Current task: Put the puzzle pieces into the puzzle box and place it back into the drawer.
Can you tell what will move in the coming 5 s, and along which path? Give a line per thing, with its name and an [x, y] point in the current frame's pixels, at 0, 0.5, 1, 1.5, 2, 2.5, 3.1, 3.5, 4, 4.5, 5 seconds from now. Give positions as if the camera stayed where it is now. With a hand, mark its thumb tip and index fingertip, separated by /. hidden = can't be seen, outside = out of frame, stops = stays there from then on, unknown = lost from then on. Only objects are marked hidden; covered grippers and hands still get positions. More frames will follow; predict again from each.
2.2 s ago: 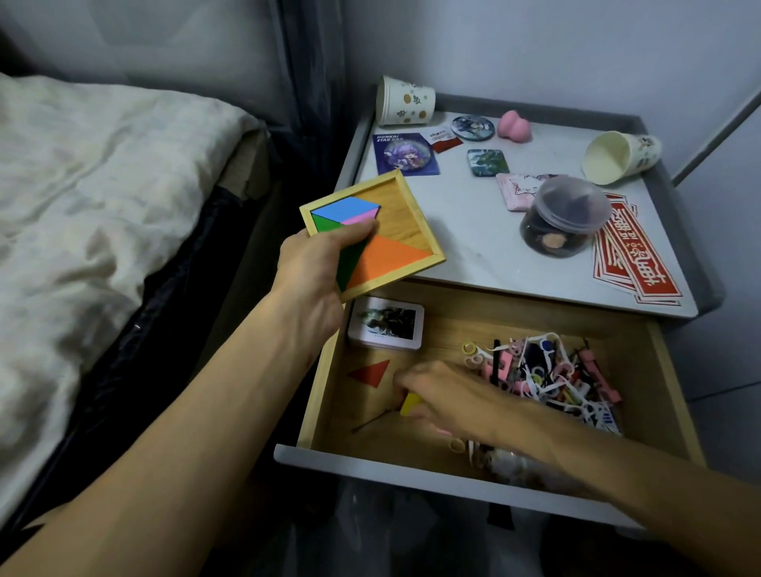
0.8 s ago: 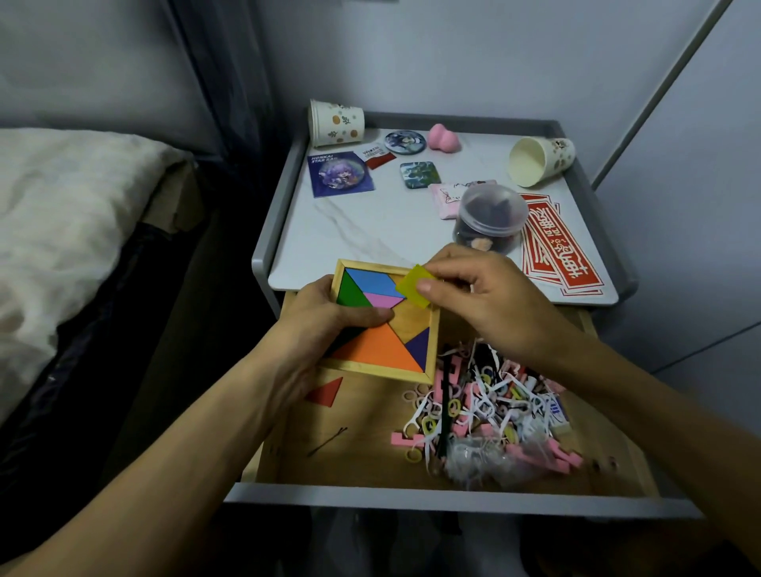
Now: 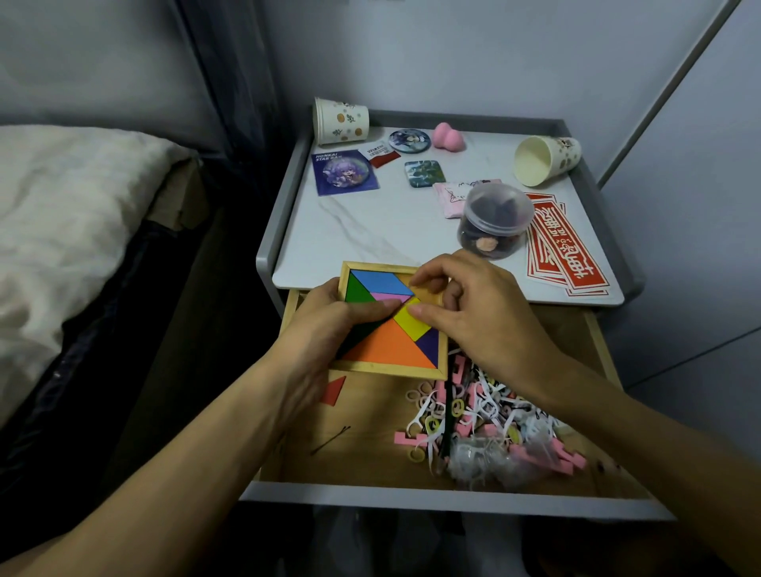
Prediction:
wooden tangram puzzle tray: [390, 320] [269, 246] [267, 240] [299, 257] [368, 307] [392, 326] [400, 334] [389, 318] [303, 263] [316, 269] [352, 309]
yellow square puzzle piece: [414, 319] [293, 232] [285, 226] [320, 245] [390, 303] [414, 326] [424, 337] [412, 315] [324, 253] [336, 260] [376, 310]
red triangle puzzle piece: [334, 390] [334, 390] [316, 395] [380, 348] [451, 283] [452, 284] [436, 302] [420, 284] [319, 227] [333, 234] [385, 281]
black hairpin: [331, 440] [331, 440] [331, 440] [331, 440] [331, 440] [331, 440] [331, 440] [331, 440] [325, 444] [398, 405] [417, 389]
left hand: [401, 308]/[389, 290] [282, 230]/[257, 224] [258, 217]/[244, 226] [299, 237]/[284, 240] [373, 286]/[361, 282] [399, 304]/[384, 291] [408, 311]/[397, 296] [385, 292]/[375, 284] [298, 246]/[283, 245] [310, 252]/[297, 248] [356, 292]/[348, 282]
right hand: [413, 304]/[412, 284] [368, 367]/[357, 362] [325, 384]/[321, 378] [381, 358]/[365, 350] [447, 271]/[414, 279] [469, 281]/[433, 264] [430, 291]/[419, 278] [441, 265]/[440, 254] [340, 425]/[329, 427] [414, 390]/[415, 398] [394, 308]/[381, 326]

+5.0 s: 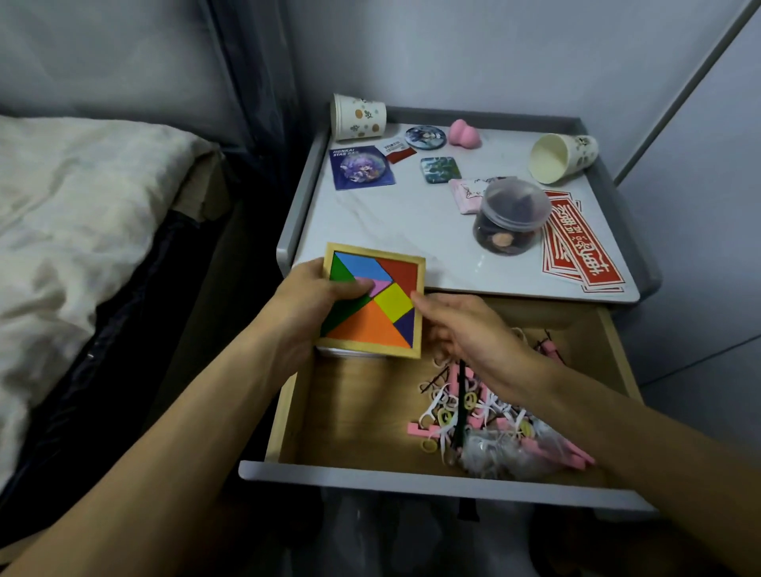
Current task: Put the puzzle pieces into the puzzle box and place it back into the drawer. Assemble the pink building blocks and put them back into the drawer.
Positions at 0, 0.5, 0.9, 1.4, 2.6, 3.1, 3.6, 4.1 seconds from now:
wooden tangram puzzle tray: [371, 300] [362, 392] [348, 399] [343, 400] [350, 398] stops
yellow square puzzle piece: [394, 302] [382, 388] [363, 396] stops
red triangle puzzle piece: [403, 274] [389, 362] [373, 374] [365, 372] [375, 375] stops
long pink notched block: [430, 431] [430, 431] [430, 431] hidden hidden hidden hidden [470, 412]
long pink notched block: [553, 453] [553, 453] [553, 453] [553, 453] [553, 453] [553, 453] [533, 433] [559, 341]
left hand: [376, 282]/[368, 273] [297, 308]/[292, 298] [300, 314]/[298, 303] [300, 315]/[299, 303] [483, 405]/[490, 395] [481, 394]/[495, 362] [470, 397]/[496, 354] [506, 411]/[494, 363]
right hand: [412, 299]/[399, 317] [390, 388]/[391, 402] [375, 394]/[380, 399] [362, 442]/[362, 363] [560, 423]/[549, 421] [535, 448]/[537, 412] [555, 440]/[566, 436] [577, 357]/[571, 358]

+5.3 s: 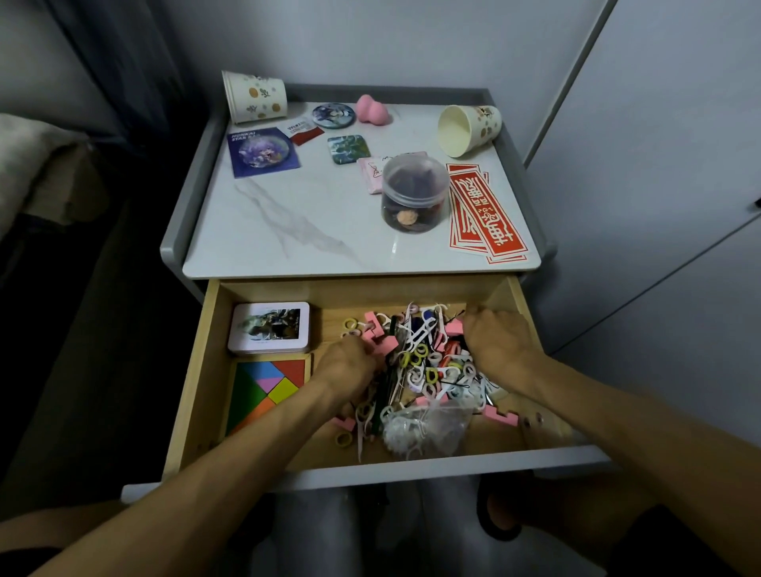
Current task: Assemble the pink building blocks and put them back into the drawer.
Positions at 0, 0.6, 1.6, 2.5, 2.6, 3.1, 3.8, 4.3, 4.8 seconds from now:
long pink notched block: [380, 346] [389, 330] [334, 311] [329, 326] [333, 331] [344, 342] [340, 341] [302, 310] [285, 318]
long pink notched block: [454, 327] [404, 297] [332, 284] [339, 305] [343, 311] hidden hidden [311, 291] [292, 299]
long pink notched block: hidden [438, 300] [374, 287] [381, 281] [380, 277] [337, 297] [332, 296] [312, 274] [294, 282]
left hand: [377, 350]/[376, 364] [375, 322]/[372, 352] [308, 283]/[330, 289] [309, 298]/[323, 297] [317, 303]/[330, 303] [330, 310]/[344, 310] [323, 299]/[341, 307] [280, 274]/[301, 279] [270, 276]/[281, 291]
right hand: [483, 328]/[474, 316] [409, 297]/[409, 320] [354, 290]/[336, 284] [363, 279]/[350, 283] [366, 277]/[354, 286] [336, 298]/[320, 286] [334, 297]/[321, 291] [324, 325]/[324, 266] [303, 330]/[302, 279]

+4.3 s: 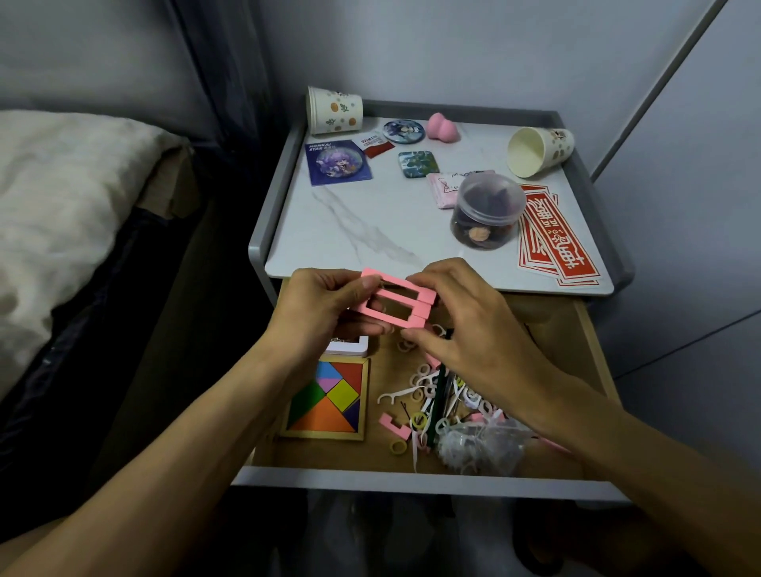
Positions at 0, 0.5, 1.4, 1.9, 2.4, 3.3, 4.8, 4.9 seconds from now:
long pink notched block: [389, 316] [374, 321] hidden hidden [318, 458] stops
long pink notched block: [397, 299] [381, 304] hidden hidden [319, 449] stops
long pink notched block: [400, 283] [384, 288] hidden hidden [318, 436] stops
short pink notched block: [395, 426] [395, 426] [395, 426] [395, 426] [395, 426] [395, 426] [432, 404] [432, 402]
short pink notched block: [485, 418] [485, 418] [485, 418] [485, 418] [485, 418] [485, 418] [450, 419] [451, 412]
left hand: [369, 280]/[386, 286] [357, 281]/[364, 296] [286, 323]/[274, 318] [293, 326]/[276, 317] [276, 308]/[271, 313] [413, 416]/[415, 414] [428, 400]/[429, 391] [428, 398]/[430, 390]
right hand: [404, 332]/[408, 276] [384, 336]/[385, 286] unknown

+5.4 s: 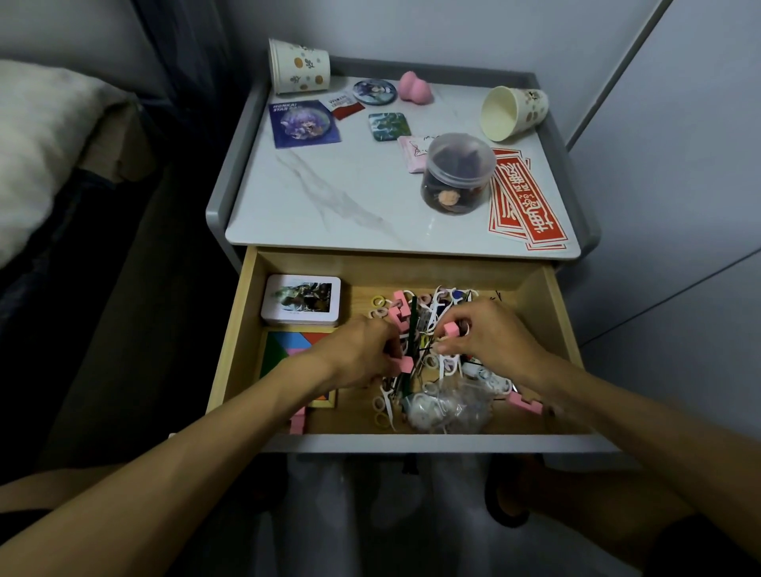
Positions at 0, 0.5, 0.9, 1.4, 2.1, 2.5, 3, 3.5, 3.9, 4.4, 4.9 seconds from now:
short pink notched block: [402, 364] [408, 357] [412, 351] [427, 355] [436, 359] [404, 344] [393, 348] [402, 336] [398, 330] [384, 321] [388, 326]
short pink notched block: [452, 330] [453, 317] [461, 325] [496, 343] [516, 362] [454, 327] [419, 316] [401, 311] [400, 307] [388, 305] [393, 310]
short pink notched block: [524, 403] [524, 403] [524, 403] [524, 403] [507, 371] [439, 336] [441, 350] [441, 350] [441, 350] [441, 350] [426, 303]
left hand: [400, 365]/[402, 359] [407, 359]/[403, 353] [413, 355]/[408, 352] [431, 357]/[421, 358] [441, 362]/[438, 350] [404, 330]/[401, 326] [389, 336]/[389, 333] [390, 328]/[392, 320] [388, 315]/[391, 312] [376, 308]/[378, 308] [383, 309]/[389, 310]
right hand: [430, 351]/[433, 336] [435, 327]/[446, 316] [444, 335]/[463, 345] [479, 351]/[502, 362] [491, 365]/[506, 373] [434, 345]/[440, 340] [414, 327]/[391, 314] [404, 319]/[389, 303] [400, 324]/[397, 305] [424, 325]/[433, 321] [429, 300]/[429, 301]

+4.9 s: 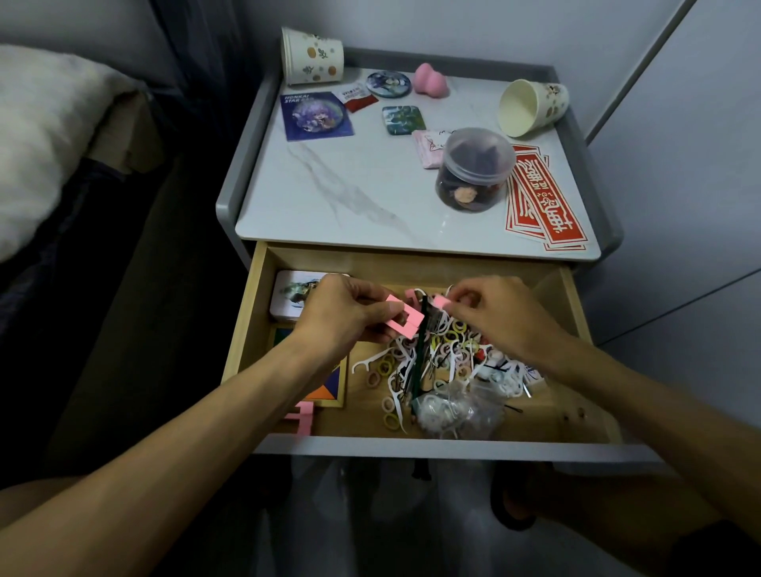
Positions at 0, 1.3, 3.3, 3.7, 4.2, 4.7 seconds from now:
short pink notched block: [402, 326] [374, 304] [324, 435] stops
short pink notched block: [407, 310] [381, 290] [328, 421] stops
short pink notched block: [442, 303] [385, 275] [332, 411] stops
dark green pen: [420, 349] [420, 349] [420, 349] [420, 349] [422, 353] [485, 355]
left hand: [397, 309]/[403, 310] [369, 279]/[375, 281] [283, 300]/[260, 281] [296, 269]/[288, 260] [397, 315]/[419, 306] [430, 316]/[425, 320]
right hand: [444, 300]/[443, 301] [374, 320]/[374, 258] [332, 400]/[303, 394] [384, 313]/[376, 302] [461, 332]/[447, 326] [522, 322]/[506, 325]

